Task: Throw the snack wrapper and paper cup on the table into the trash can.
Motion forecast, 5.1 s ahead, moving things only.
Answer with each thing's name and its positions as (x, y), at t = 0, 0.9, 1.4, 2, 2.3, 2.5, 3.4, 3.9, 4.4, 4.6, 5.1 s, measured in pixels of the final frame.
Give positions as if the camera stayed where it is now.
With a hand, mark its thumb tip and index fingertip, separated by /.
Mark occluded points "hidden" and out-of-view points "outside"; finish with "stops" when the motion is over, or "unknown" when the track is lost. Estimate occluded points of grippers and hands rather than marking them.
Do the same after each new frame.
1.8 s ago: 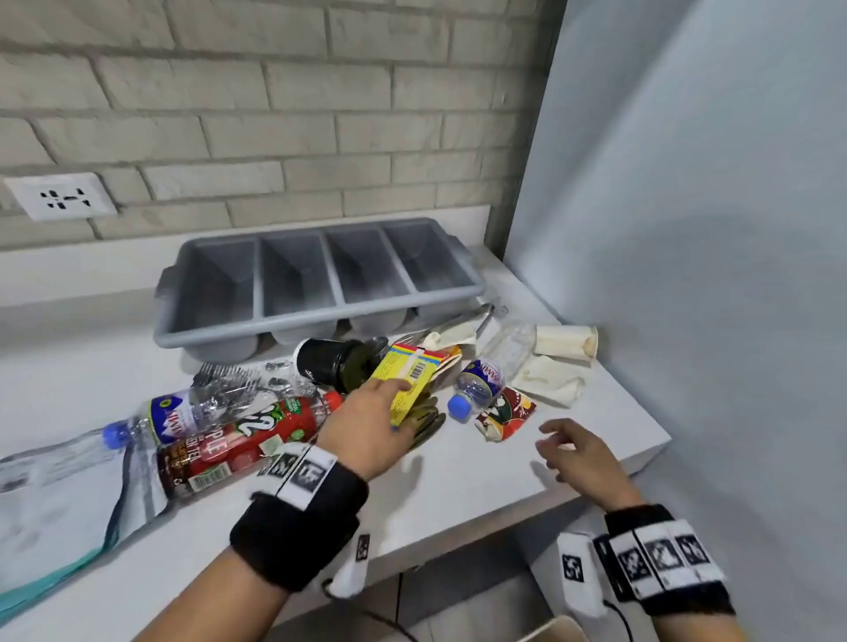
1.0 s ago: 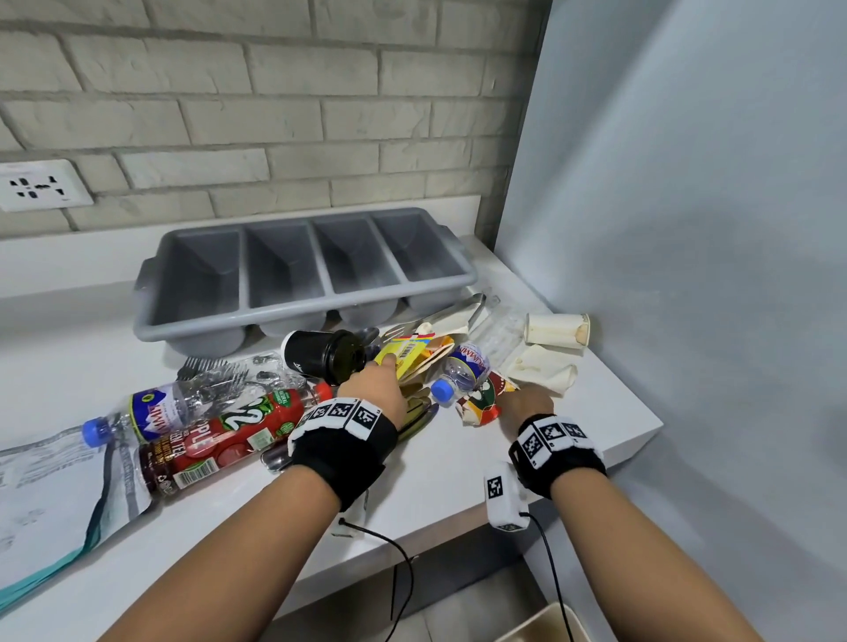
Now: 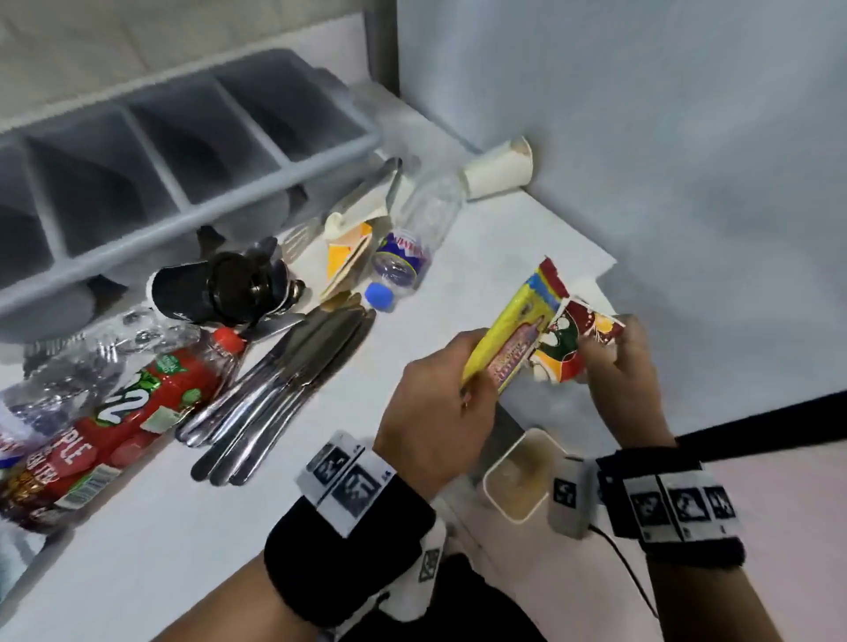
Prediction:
yellow snack wrapper: (515, 331) (510, 463) (506, 462) stops
red and white crumpled wrapper: (570, 340) (533, 478) (527, 473) (518, 468) (518, 468) (518, 468) (518, 468) (518, 468) hidden hidden hidden
clear water bottle with blue cap: (412, 241) (412, 241) (412, 241) (412, 241) (412, 241) (432, 204) (593, 383) (512, 484) stops
white paper cup: (499, 169) (499, 169) (499, 169) (499, 169) (484, 179) (479, 182) (643, 417) (542, 495) (528, 473) stops
left hand: (491, 373)/(504, 333) (526, 472)/(519, 459) (552, 446)/(555, 441) (482, 237)/(464, 209) (436, 261)/(422, 202) (421, 270)/(414, 212) (598, 449)/(597, 369) (522, 498)/(511, 469) (517, 475)/(508, 459) (519, 483)/(515, 476) (594, 378)/(583, 358)
right hand: (579, 337)/(587, 330) (539, 474)/(554, 468) (576, 456)/(571, 449) (583, 260)/(573, 246) (514, 183)/(491, 146) (511, 194)/(484, 152) (659, 412)/(659, 393) (545, 488)/(558, 486) (554, 480)/(559, 476) (566, 484)/(566, 481) (571, 396)/(562, 388)

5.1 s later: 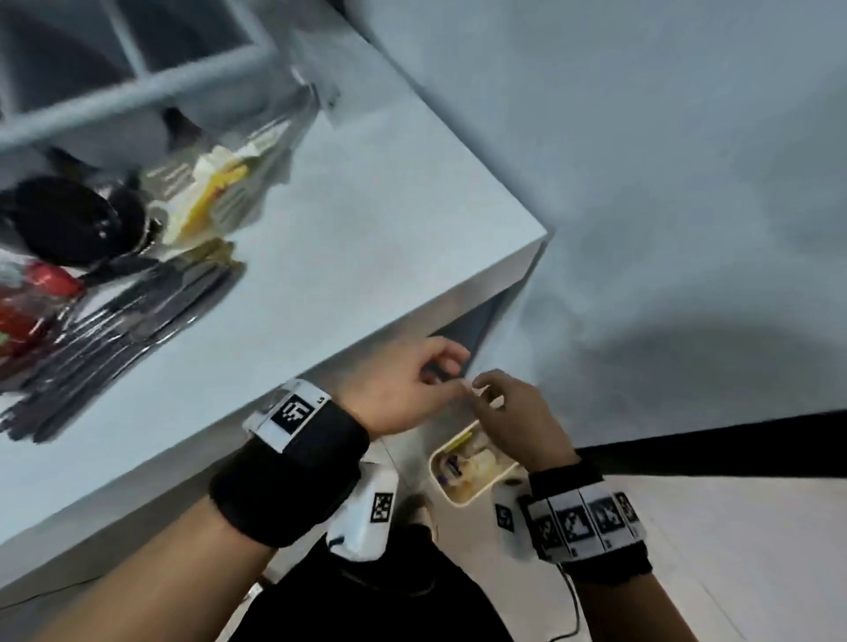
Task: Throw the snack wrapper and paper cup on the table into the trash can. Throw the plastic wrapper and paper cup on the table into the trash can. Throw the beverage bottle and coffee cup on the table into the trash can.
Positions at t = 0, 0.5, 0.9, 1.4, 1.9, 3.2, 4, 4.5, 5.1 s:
flattened yellow and white paper cup: (212, 189) (212, 189) (248, 162) (246, 144) (419, 228) (462, 466) (462, 458) stops
clear plastic wrapper: (318, 82) (318, 82) (318, 82) (334, 88) (503, 177) (489, 466) (481, 454) hidden hidden
red apple tea bottle: (29, 307) (29, 307) (29, 307) (29, 307) (29, 307) (29, 307) (29, 307) (29, 307) (2, 327)
left hand: (466, 374)/(468, 348) (216, 189)/(196, 149) (254, 216)/(238, 129) (217, 140)/(235, 146) (402, 219)/(401, 207) (469, 463)/(469, 455) (466, 432)/(472, 421) (280, 346)/(285, 327) outside
right hand: (468, 390)/(466, 380) (381, 172)/(379, 156) (329, 97)/(345, 60) (368, 98)/(379, 92) (514, 216)/(519, 221) (479, 476)/(486, 472) (492, 450)/(486, 442) (349, 355)/(330, 355) (20, 242)/(3, 174)

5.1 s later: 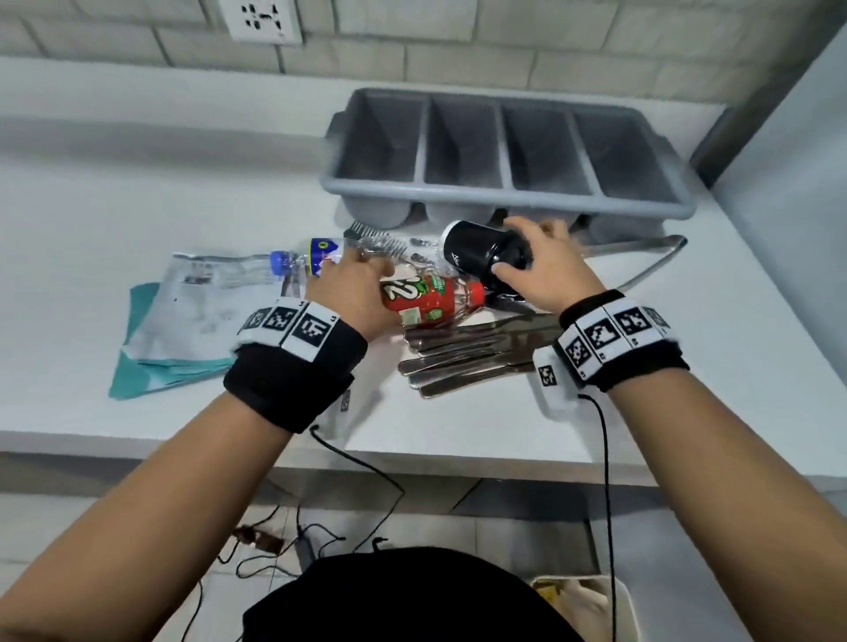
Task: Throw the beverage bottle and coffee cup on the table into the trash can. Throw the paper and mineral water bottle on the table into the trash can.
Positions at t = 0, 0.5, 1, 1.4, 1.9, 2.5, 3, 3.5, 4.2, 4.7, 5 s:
red apple tea bottle: (413, 299) (408, 292) (672, 427) (650, 588) (556, 607) (568, 617) stops
black coffee cup: (482, 252) (502, 238) outside (721, 641) (592, 635) (610, 624) stops
white and teal paper pouches: (199, 318) (199, 318) (199, 318) (199, 318) (199, 318) (199, 318) (199, 318) (199, 318) (258, 307) (267, 308) (260, 308)
left hand: (405, 317)/(390, 270) (394, 323)/(393, 260) (686, 448)/(663, 382) (681, 600)/(669, 565) (579, 617)/(559, 592) (589, 611)/(586, 601) (682, 565)/(685, 558) (477, 370)/(493, 362) (165, 313)/(112, 299) (207, 341)/(165, 338) (189, 346)/(175, 333)
right hand: (497, 267)/(506, 222) (500, 272)/(519, 214) outside (733, 640)/(759, 641) (602, 625)/outside outside (708, 587)/(699, 567) (595, 382)/(583, 367) (352, 282)/(347, 219) (343, 282)/(343, 237) (345, 287)/(344, 238)

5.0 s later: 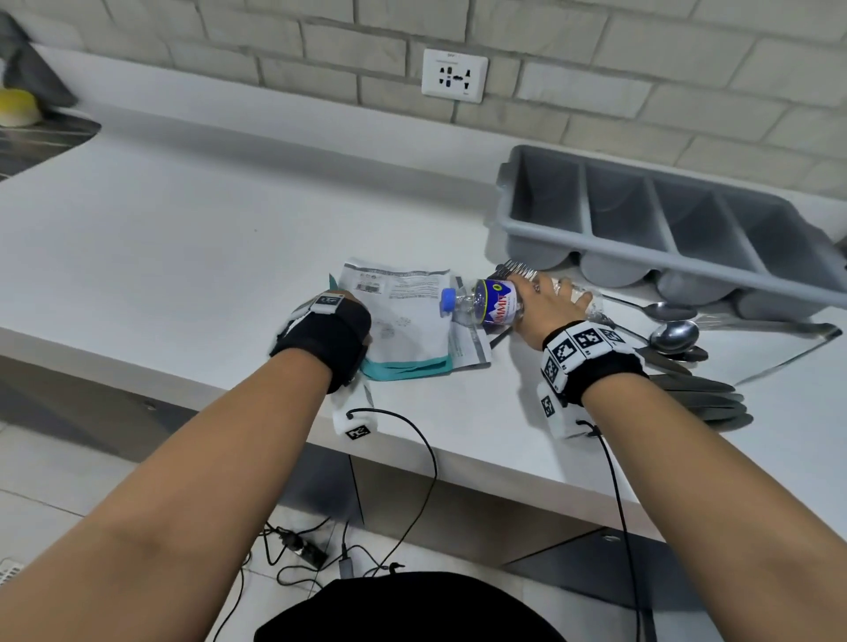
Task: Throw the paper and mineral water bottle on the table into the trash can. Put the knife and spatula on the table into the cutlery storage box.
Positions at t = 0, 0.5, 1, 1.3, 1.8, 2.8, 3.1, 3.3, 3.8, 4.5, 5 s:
white and teal paper pouches: (405, 322) (407, 241) (791, 438) outside outside outside outside outside stops
clear water bottle with blue cap: (510, 302) (584, 245) outside outside outside outside outside stops
large bunch of table knives: (695, 400) (695, 400) (695, 400) (695, 400) (695, 400) (695, 400) (695, 400) (695, 400) (695, 400) (700, 405) (673, 402)
left hand: (370, 345)/(356, 331) (372, 251)/(365, 228) (735, 432)/(770, 400) outside outside outside outside outside outside (679, 427)/(664, 390) (647, 416)/(635, 381)
right hand: (511, 317)/(513, 273) (578, 275)/(623, 237) outside outside outside outside outside outside outside (770, 442)/(751, 421) (714, 433)/(718, 406)

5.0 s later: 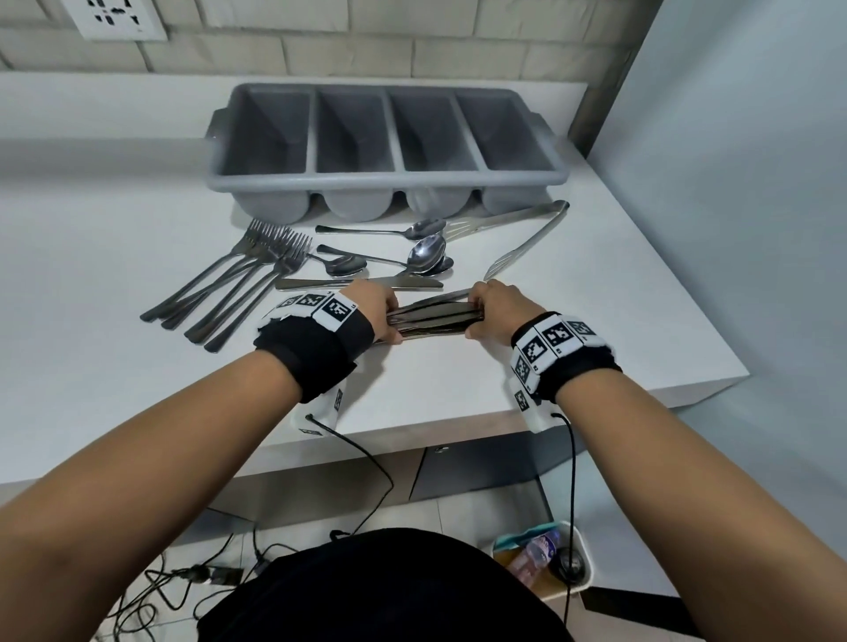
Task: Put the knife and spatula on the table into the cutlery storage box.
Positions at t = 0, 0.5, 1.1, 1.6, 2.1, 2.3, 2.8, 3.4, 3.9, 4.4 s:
large bunch of table knives: (431, 316) (434, 318) (435, 310) (448, 274) (419, 209) (406, 201) (395, 197) (362, 188) (260, 115) (235, 119)
slotted metal spatula tongs: (516, 230) (516, 230) (516, 230) (516, 230) (516, 230) (515, 229) (516, 255) (535, 251) (350, 84) (346, 118)
left hand: (400, 339)/(392, 308) (405, 343)/(399, 308) (401, 317)/(396, 298) (410, 305)/(403, 282) (400, 251)/(400, 259) (404, 235)/(408, 240) (397, 232)/(401, 234) (374, 209)/(376, 206) (270, 141)/(274, 132) (240, 129)/(244, 124)
right hand: (467, 332)/(471, 305) (471, 325)/(479, 308) (473, 307)/(480, 296) (484, 268)/(487, 249) (515, 266)/(506, 250) (537, 255)/(520, 234) (527, 283)/(517, 245) (572, 274)/(577, 241) (363, 134)/(372, 127) (344, 141)/(353, 156)

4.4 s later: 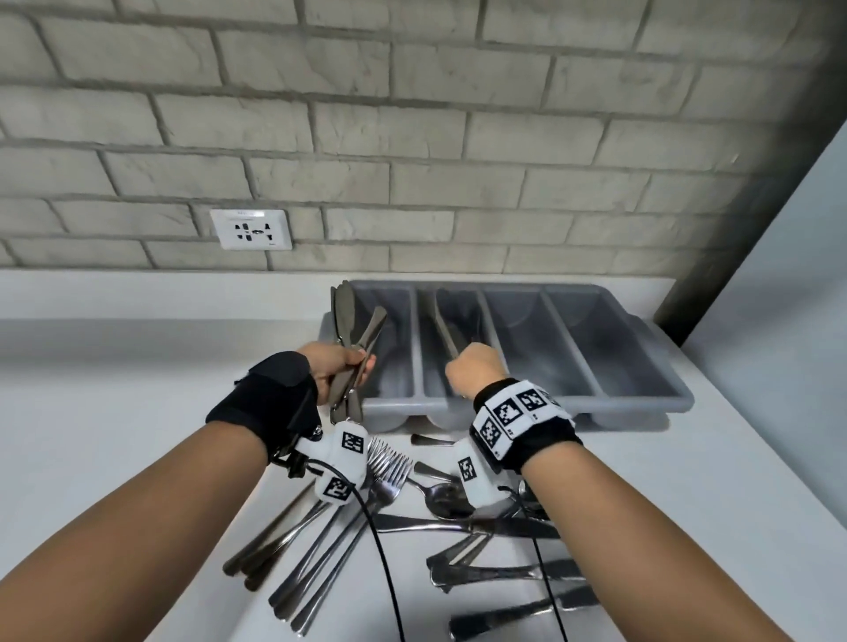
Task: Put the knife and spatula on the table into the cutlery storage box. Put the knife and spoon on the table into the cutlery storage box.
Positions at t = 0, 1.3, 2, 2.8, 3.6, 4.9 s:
large bunch of table knives: (352, 342) (379, 334) (377, 373) stops
small bunch of table knives: (516, 582) (516, 582) (516, 582) (534, 572) (465, 475) (454, 437)
bunch of metal spoons: (483, 532) (483, 532) (483, 532) (483, 532) (483, 532) (527, 531)
left hand: (356, 353)/(364, 355) (369, 358)/(362, 363) (446, 492)/(456, 488) (483, 591)/(484, 564) (424, 517)/(413, 514) (430, 484)/(429, 510)
right hand: (457, 367)/(461, 375) (390, 377)/(380, 382) (528, 507)/(530, 505) (568, 602)/(568, 598) (533, 528)/(526, 533) (549, 551)/(548, 530)

